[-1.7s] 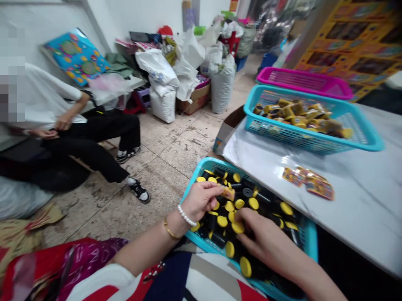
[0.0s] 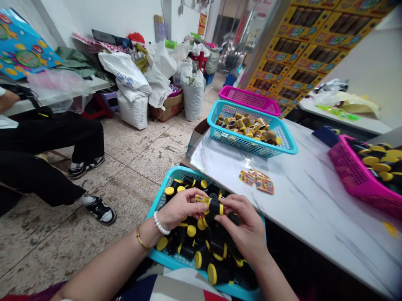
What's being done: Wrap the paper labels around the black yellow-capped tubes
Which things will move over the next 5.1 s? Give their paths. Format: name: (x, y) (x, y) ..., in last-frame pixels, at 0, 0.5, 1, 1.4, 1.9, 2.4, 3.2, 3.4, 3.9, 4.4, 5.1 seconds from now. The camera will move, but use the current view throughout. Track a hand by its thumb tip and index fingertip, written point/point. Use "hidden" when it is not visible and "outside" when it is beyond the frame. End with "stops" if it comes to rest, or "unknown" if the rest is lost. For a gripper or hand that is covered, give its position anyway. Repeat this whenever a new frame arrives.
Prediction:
yellow printed label sleeve: (203, 202) (209, 202) (212, 201) (209, 209) (214, 217) (215, 211) (215, 216) (217, 216) (214, 217) (215, 217) (213, 212)
black tube with yellow cap: (215, 207) (215, 205) (215, 203) (212, 212) (216, 220) (216, 213) (217, 219) (217, 219) (215, 221) (216, 219) (214, 214)
left hand: (210, 207)/(208, 199) (218, 202)/(219, 198) (219, 204)/(217, 199) (215, 201)/(215, 204) (216, 204)/(214, 213) (219, 206)/(215, 210) (217, 210)/(213, 217) (218, 208)/(213, 217) (218, 205)/(212, 218) (217, 204)/(212, 216) (215, 204)/(210, 214)
right hand: (219, 214)/(220, 202) (221, 213)/(219, 202) (219, 209)/(219, 202) (217, 219)/(215, 205) (220, 221)/(218, 216) (219, 218)/(220, 208) (223, 220)/(221, 215) (224, 221)/(224, 219) (219, 225)/(215, 221) (218, 225)/(223, 217) (218, 219)/(218, 204)

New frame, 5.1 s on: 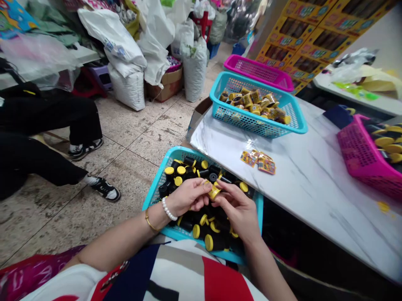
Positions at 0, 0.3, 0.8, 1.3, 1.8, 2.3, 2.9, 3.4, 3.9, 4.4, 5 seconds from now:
yellow printed label sleeve: hidden hidden hidden hidden (247, 156) (210, 180) (205, 187) (202, 189) (202, 196) (204, 189) (202, 187)
left hand: (215, 183)/(209, 192) (216, 188)/(210, 198) (216, 183)/(212, 196) (206, 196)/(209, 199) (209, 190)/(210, 196) (214, 183)/(211, 182) (203, 187)/(199, 187) (202, 190)/(199, 191) (201, 186)/(197, 190) (196, 182)/(199, 191) (198, 185)/(198, 190)
right hand: (217, 196)/(217, 183) (220, 197)/(218, 193) (215, 202)/(218, 185) (294, 115)/(303, 96) (249, 155)/(247, 159) (218, 184)/(215, 180) (204, 189)/(210, 190) (202, 192)/(205, 195) (206, 187)/(206, 195) (212, 184)/(210, 195) (207, 190)/(205, 193)

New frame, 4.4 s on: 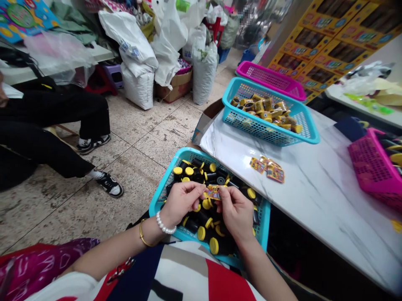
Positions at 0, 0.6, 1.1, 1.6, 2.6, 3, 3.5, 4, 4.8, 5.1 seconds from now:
yellow printed label sleeve: (213, 192) (211, 190) (208, 191) (210, 190) (205, 170) (213, 174) (217, 177) (216, 190) (208, 199) (213, 209)
black tube with yellow cap: hidden hidden hidden hidden hidden (228, 179) (228, 181) (229, 200) (213, 201) (216, 213)
left hand: (206, 185)/(207, 193) (208, 187)/(207, 192) (205, 185)/(202, 182) (208, 188)/(208, 190) (203, 168)/(201, 170) (212, 170)/(207, 173) (217, 169)/(213, 172) (222, 198)/(218, 185) (221, 213)/(221, 197) (215, 199)/(214, 204)
right hand: (221, 188)/(218, 198) (216, 193)/(213, 196) (213, 192)/(211, 195) (212, 192)/(211, 197) (211, 216)/(201, 208) (232, 179)/(229, 169) (228, 182)/(227, 173) unknown

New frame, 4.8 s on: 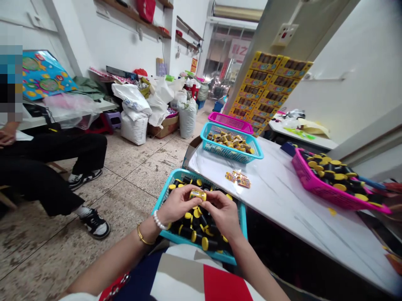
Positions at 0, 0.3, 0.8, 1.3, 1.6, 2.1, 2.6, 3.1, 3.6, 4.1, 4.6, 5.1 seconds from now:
yellow printed label sleeve: (197, 196) (202, 203) (204, 204) hidden hidden hidden hidden hidden hidden hidden hidden hidden
black tube with yellow cap: (200, 196) (203, 205) (206, 207) hidden hidden hidden hidden hidden hidden hidden hidden hidden
yellow printed label sleeve: hidden hidden hidden hidden hidden (226, 174) (194, 199) (198, 196) (195, 193) (181, 186) (188, 187) (191, 194)
left hand: (205, 200)/(205, 193) (201, 193)/(202, 201) (204, 195)/(205, 207) (201, 195)/(202, 200) (200, 196)/(201, 202) (196, 189)/(196, 194) (195, 188)/(190, 199) (192, 186)/(193, 199) (196, 191)/(194, 193) (185, 184)/(182, 186) (187, 186)/(187, 189) (191, 190)/(190, 192)
right hand: (204, 203)/(204, 195) (207, 205)/(206, 200) (206, 207)/(205, 198) (244, 142)/(246, 138) (238, 170)/(235, 171) (227, 173)/(227, 175) (196, 192)/(197, 198) (203, 192)/(203, 200) (198, 196)/(197, 201) (193, 221)/(187, 216) (199, 200)/(199, 196) (200, 194)/(203, 192)

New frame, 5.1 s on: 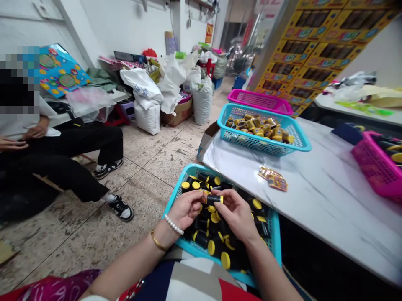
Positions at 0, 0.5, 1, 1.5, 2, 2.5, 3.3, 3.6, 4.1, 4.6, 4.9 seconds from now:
yellow printed label sleeve: (205, 197) (212, 193) (208, 193) (213, 196) (215, 203) (215, 198) hidden hidden hidden hidden hidden
left hand: (204, 192)/(203, 194) (203, 188)/(202, 186) (217, 198)/(217, 192) (220, 193)/(217, 194) (215, 191)/(214, 202) (216, 192)/(213, 202) (206, 192)/(206, 197) (198, 188)/(197, 191) (235, 185)/(233, 190) (284, 192)/(278, 179) (272, 184)/(274, 174)
right hand: (216, 200)/(219, 196) (217, 201)/(221, 192) (218, 202)/(217, 191) (223, 198)/(218, 191) (219, 206)/(219, 200) (220, 205)/(219, 201) (251, 156)/(251, 146) (212, 206)/(211, 203) (225, 217)/(225, 226) (243, 221)/(243, 228) (245, 221)/(244, 228)

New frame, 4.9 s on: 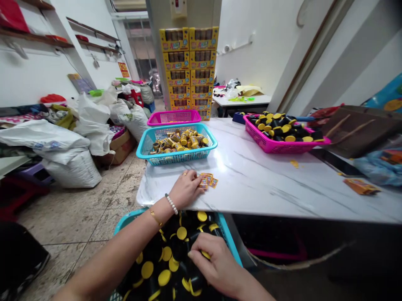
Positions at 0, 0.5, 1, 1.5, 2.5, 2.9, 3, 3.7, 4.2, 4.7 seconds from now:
black tube with yellow cap: (203, 255) (201, 249) (202, 240) (211, 244) hidden hidden hidden (167, 239) (165, 245) (168, 246)
yellow printed label sleeve: hidden (197, 180) (194, 185) (187, 226) (152, 257) (151, 260) (150, 262) (149, 252) (151, 250) (155, 252)
left hand: (205, 189)/(205, 178) (199, 189)/(200, 187) (195, 190)/(193, 193) (175, 237)/(184, 233) (146, 264)/(150, 258) (146, 264)/(148, 271) (145, 263)/(148, 269) (147, 251)/(145, 257) (146, 249)/(150, 249) (148, 251)/(157, 251)
right hand: (192, 251)/(193, 260) (192, 246)/(194, 257) (196, 236)/(198, 249) (200, 222)/(198, 238) (154, 262)/(158, 271) (154, 265)/(158, 273) (156, 262)/(159, 271) (167, 243)/(166, 226) (163, 247)/(165, 235) (164, 253)/(166, 239)

